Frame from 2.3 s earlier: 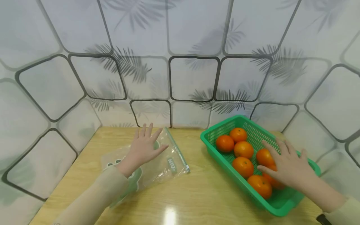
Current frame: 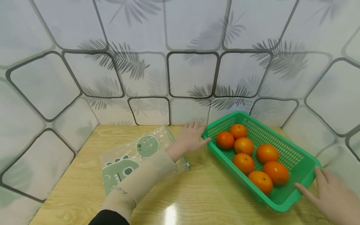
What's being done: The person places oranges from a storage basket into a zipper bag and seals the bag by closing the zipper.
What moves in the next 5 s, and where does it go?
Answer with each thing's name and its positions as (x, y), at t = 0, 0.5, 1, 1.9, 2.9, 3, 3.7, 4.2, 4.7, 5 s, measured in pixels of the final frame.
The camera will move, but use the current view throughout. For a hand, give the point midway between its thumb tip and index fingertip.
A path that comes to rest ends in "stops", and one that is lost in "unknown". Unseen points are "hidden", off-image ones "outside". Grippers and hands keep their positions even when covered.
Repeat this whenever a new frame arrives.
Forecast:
left hand: (208, 132) (210, 135) (210, 134) (212, 132) (214, 127) (214, 127) (215, 124) (216, 123) (218, 122) (219, 121)
right hand: (305, 174) (305, 177) (305, 177) (305, 183) (299, 189) (298, 189) (295, 191) (292, 193) (288, 195) (289, 203)

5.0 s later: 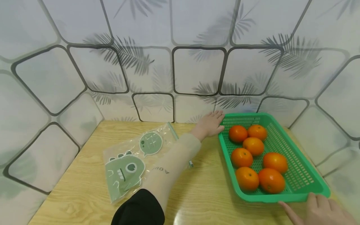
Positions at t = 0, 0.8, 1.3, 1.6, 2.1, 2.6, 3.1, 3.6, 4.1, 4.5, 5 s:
green plastic basket: (267, 157) (267, 155) (266, 154) (266, 155) (265, 153) (265, 151) stops
left hand: (224, 120) (224, 118) (221, 122) (222, 123) (222, 121) (222, 119) (222, 119) (217, 121) (205, 130) (196, 132) (186, 134)
right hand: (298, 207) (296, 198) (296, 191) (297, 192) (293, 190) (292, 187) (292, 186) (295, 185) (289, 177) (277, 170) (263, 161)

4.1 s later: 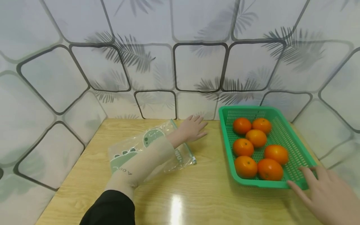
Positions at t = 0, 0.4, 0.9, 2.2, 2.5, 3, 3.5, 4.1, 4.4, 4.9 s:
left hand: (207, 127) (197, 130) (188, 131) (160, 138) (157, 138) (153, 142) (156, 142) (162, 136) (165, 133) (170, 131)
right hand: (293, 175) (281, 168) (266, 158) (229, 140) (220, 138) (206, 133) (195, 128) (190, 126) (188, 123) (186, 127)

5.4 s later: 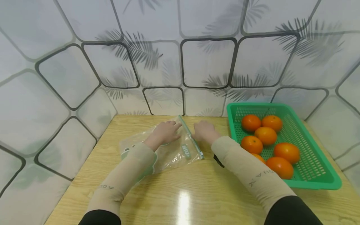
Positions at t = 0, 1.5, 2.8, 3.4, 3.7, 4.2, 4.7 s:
clear zipper bag with green dinosaur print: (161, 153) (162, 151) (163, 148) stops
left hand: (181, 130) (185, 133) (187, 122) (187, 115) (188, 116) (187, 117) (184, 115)
right hand: (194, 132) (192, 137) (189, 127) (188, 122) (189, 120) (195, 126) (198, 130)

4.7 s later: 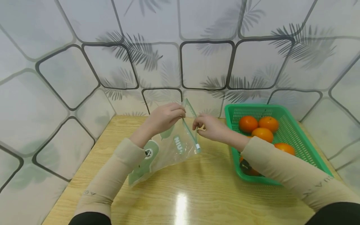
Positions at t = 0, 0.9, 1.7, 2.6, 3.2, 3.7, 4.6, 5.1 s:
clear zipper bag with green dinosaur print: (164, 147) (169, 146) (170, 144) (172, 141) stops
right hand: (196, 131) (199, 125) (202, 126) (211, 132) (214, 136) (214, 134) (218, 126) (226, 123)

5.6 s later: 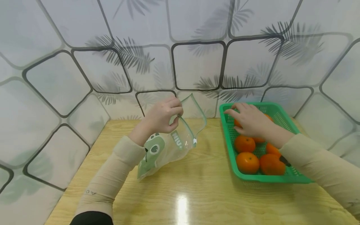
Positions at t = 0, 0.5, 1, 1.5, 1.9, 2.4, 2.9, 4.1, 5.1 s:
right hand: (230, 119) (234, 120) (238, 119) stops

